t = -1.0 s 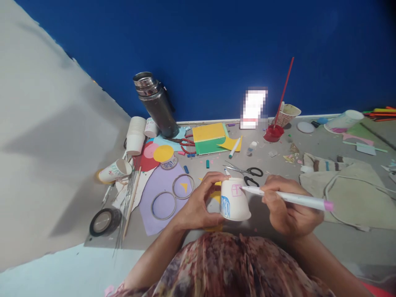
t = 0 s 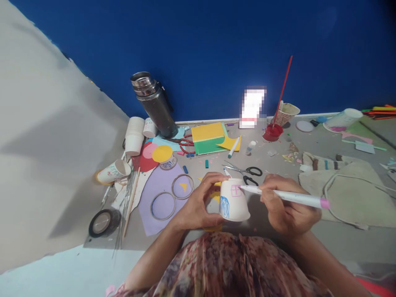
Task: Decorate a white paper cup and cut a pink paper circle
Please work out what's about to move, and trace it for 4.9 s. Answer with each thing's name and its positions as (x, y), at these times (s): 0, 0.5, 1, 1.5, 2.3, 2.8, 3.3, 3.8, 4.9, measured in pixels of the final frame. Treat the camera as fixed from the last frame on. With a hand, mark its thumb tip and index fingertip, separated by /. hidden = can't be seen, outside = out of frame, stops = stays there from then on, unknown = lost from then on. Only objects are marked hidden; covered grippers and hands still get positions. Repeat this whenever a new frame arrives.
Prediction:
white paper cup with blue and pink drawings: (234, 200) (234, 200) (234, 200) (232, 193) (239, 208) (244, 218) (222, 192) stops
white marker with pink end: (285, 196) (278, 197) (282, 195) (298, 190) (267, 190) (253, 190) (277, 195) (263, 206) (263, 209)
left hand: (228, 224)/(230, 183) (230, 222)/(230, 182) (230, 225)/(229, 183) (231, 220)/(223, 178) (225, 216)/(220, 174) (234, 239)/(245, 182) (218, 211)/(215, 176) (220, 209)/(215, 175) (221, 209)/(214, 176)
right hand: (262, 190)/(257, 193) (257, 191)/(253, 198) (259, 188)/(254, 194) (276, 182)/(270, 178) unknown

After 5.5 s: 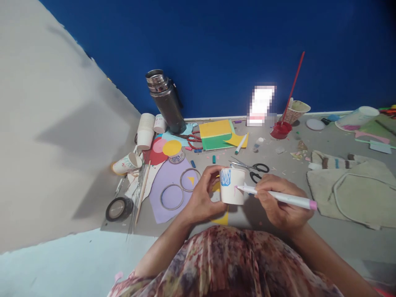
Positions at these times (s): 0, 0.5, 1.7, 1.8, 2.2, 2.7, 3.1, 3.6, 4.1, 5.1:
white marker with pink end: (276, 196) (284, 197) (271, 204) (275, 204) (282, 200) (277, 199) (283, 199) (277, 199) (279, 199) (280, 194)
right hand: (256, 189)/(255, 197) (263, 190)/(260, 198) (253, 196)/(251, 206) (256, 195)/(254, 205) (261, 191)/(262, 204) (256, 190)/(256, 202) (261, 190)/(260, 200) (258, 190)/(258, 201) (260, 190)/(259, 202) (260, 187)/(259, 195)

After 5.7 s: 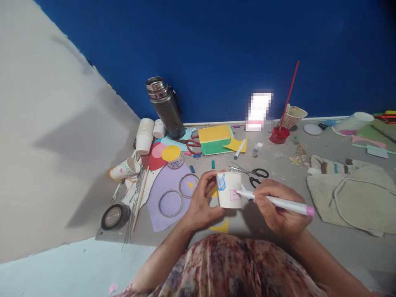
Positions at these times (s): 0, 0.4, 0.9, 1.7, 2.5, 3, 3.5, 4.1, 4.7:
white marker with pink end: (275, 201) (273, 206) (275, 202) (279, 202) (281, 204) (276, 205) (277, 205) (287, 202) (289, 199)
right hand: (255, 193)/(254, 202) (254, 197)/(255, 209) (255, 195)/(254, 205) (260, 195)/(258, 204) (260, 196)/(259, 205) (256, 197)/(256, 207) (257, 197)/(258, 207) (265, 193)/(263, 199) (267, 194)/(266, 196)

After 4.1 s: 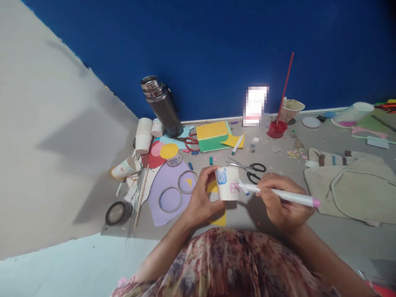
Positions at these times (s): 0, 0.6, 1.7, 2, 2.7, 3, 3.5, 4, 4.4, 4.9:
white paper cup with blue and pink drawings: (228, 183) (228, 184) (230, 186) (230, 187) (230, 187) (230, 187) (230, 187) (227, 182) (225, 179) (220, 161)
white marker with pink end: (278, 194) (281, 191) (266, 193) (270, 193) (278, 193) (276, 193) (278, 194) (284, 183) (268, 170) (269, 159)
left hand: (225, 201)/(220, 170) (230, 204)/(218, 168) (229, 206)/(221, 172) (229, 206)/(220, 173) (232, 205)/(221, 173) (231, 206)/(221, 173) (231, 206)/(220, 173) (228, 202)/(217, 170) (229, 198)/(217, 167) (218, 176)/(209, 148)
right hand: (257, 186)/(255, 192) (259, 187)/(259, 189) (248, 188)/(246, 196) (254, 188)/(252, 196) (259, 187)/(258, 193) (257, 186)/(257, 194) (259, 187)/(258, 194) (268, 176)/(265, 180) (257, 167)/(252, 161) (274, 170)/(262, 154)

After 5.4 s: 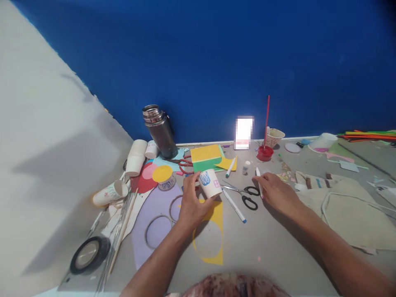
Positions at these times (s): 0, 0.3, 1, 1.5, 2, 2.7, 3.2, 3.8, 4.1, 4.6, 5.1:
white paper cup with blue and pink drawings: (210, 183) (212, 186) (217, 190) (222, 204) (228, 202) (226, 199) (219, 193) (218, 193) (219, 194) (223, 200) (232, 211)
white marker with pink end: (259, 181) (258, 184) (258, 181) (258, 181) (258, 181) (258, 181) (258, 181) (260, 185) (261, 188) (283, 174) (265, 210)
left hand: (213, 195)/(202, 173) (212, 200)/(203, 173) (214, 201)/(206, 178) (210, 187)/(224, 193) (212, 190)/(214, 183) (219, 211)/(224, 187) (218, 205)/(216, 182) (219, 207)/(214, 180) (221, 209)/(215, 180) (226, 217)/(220, 184) (237, 229)/(232, 195)
right hand: (267, 190)/(255, 182) (264, 183)/(258, 180) (250, 198)/(243, 198) (242, 213)/(238, 180) (240, 212)/(230, 186) (236, 211)/(232, 184) (243, 197)/(242, 202) (261, 183)/(255, 184) (264, 185)/(260, 188) (271, 177)/(272, 171) (254, 206)/(253, 209)

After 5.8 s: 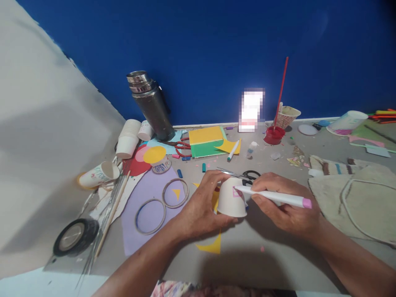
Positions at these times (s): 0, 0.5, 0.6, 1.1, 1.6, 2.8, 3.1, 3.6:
white marker with pink end: (273, 196) (275, 195) (276, 195) (275, 198) (275, 197) (286, 196) stops

